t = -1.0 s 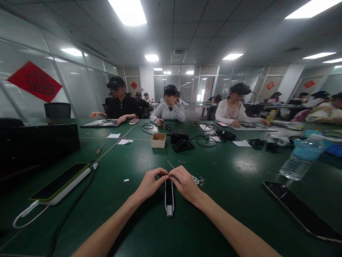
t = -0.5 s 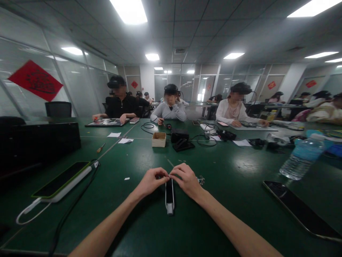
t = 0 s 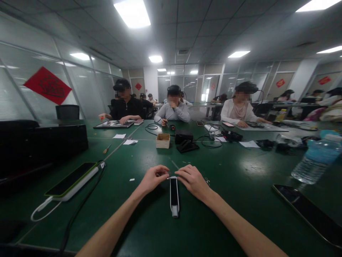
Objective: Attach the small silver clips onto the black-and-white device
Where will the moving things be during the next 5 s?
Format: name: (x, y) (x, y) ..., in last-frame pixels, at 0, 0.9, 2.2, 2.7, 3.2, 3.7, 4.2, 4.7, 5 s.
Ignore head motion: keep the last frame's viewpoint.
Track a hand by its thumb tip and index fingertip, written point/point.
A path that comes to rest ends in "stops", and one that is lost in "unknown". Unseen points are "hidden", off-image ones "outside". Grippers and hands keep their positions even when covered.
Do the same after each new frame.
left hand: (169, 176)/(170, 172) (169, 180)/(171, 179) stops
right hand: (178, 177)/(175, 174) (182, 179)/(179, 180) (182, 180)/(179, 180) (182, 180)/(179, 181) (201, 166)/(200, 166) (194, 173)/(189, 173) (197, 172)/(195, 174) (198, 173)/(198, 175) (199, 172)/(198, 172)

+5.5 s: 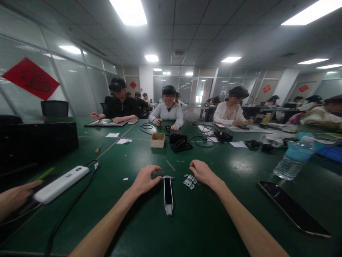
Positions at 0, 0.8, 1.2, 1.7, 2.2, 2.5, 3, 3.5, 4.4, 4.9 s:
left hand: (161, 177)/(161, 171) (165, 175)/(166, 174) (163, 172)/(163, 172) (158, 180)/(160, 180) (160, 179)/(161, 179) stops
right hand: (191, 168)/(190, 169) (167, 175)/(165, 174) (167, 180)/(162, 172) (178, 175)/(175, 175) (175, 178)/(173, 179) (175, 178)/(173, 179) (175, 177)/(173, 179) (175, 178)/(173, 179) (200, 168)/(199, 169) (201, 173)/(198, 175)

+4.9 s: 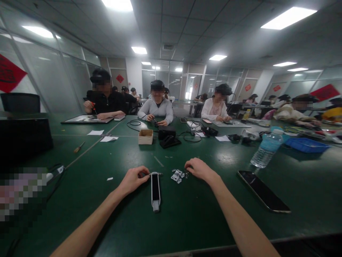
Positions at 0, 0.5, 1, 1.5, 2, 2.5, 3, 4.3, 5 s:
right hand: (188, 168)/(185, 169) (188, 174)/(185, 174) (179, 166)/(178, 168) (166, 173)/(162, 172) (165, 173)/(161, 172) (163, 172)/(159, 171) (157, 175)/(152, 174) (163, 175)/(162, 176) (163, 175)/(162, 175)

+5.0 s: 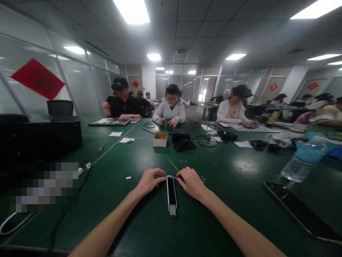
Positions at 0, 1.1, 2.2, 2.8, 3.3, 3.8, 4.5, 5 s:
right hand: (178, 177)/(177, 178) (198, 173)/(197, 174) (177, 178)/(175, 176) (178, 177)/(174, 176) (175, 179)/(172, 175) (199, 170)/(197, 171) (206, 183)/(203, 182) (182, 173)/(179, 173)

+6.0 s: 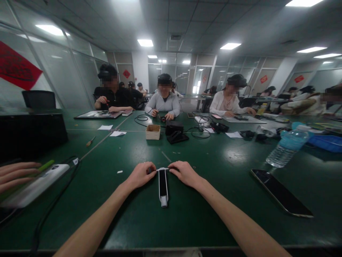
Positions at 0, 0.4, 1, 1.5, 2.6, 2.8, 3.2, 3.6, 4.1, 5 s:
black-and-white device: (163, 186) (163, 186) (163, 186) (164, 186) (158, 185) (149, 184) (149, 183) (149, 184) (148, 184) (146, 184)
right hand: (171, 170)/(167, 169) (170, 171)/(166, 168) (171, 172)/(167, 169) (170, 169)/(167, 169) (169, 173)/(166, 170) (167, 178)/(164, 176) (167, 177)/(164, 177) (168, 176)/(167, 179) (165, 178)/(165, 178) (163, 178)/(165, 179)

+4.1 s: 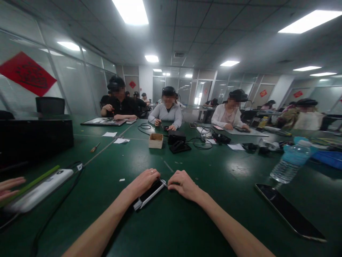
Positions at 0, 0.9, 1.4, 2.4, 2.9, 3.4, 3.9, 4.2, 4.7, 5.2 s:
black-and-white device: (150, 194) (148, 194) (149, 195) (157, 197) stops
right hand: (168, 188)/(167, 189) (165, 188)/(168, 190) (168, 187)/(168, 187) (167, 181)/(168, 180) (166, 183)/(167, 180) (167, 183)/(168, 181) (166, 183)/(167, 180) (166, 182)/(167, 181) (166, 182)/(167, 181) (192, 169)/(192, 170)

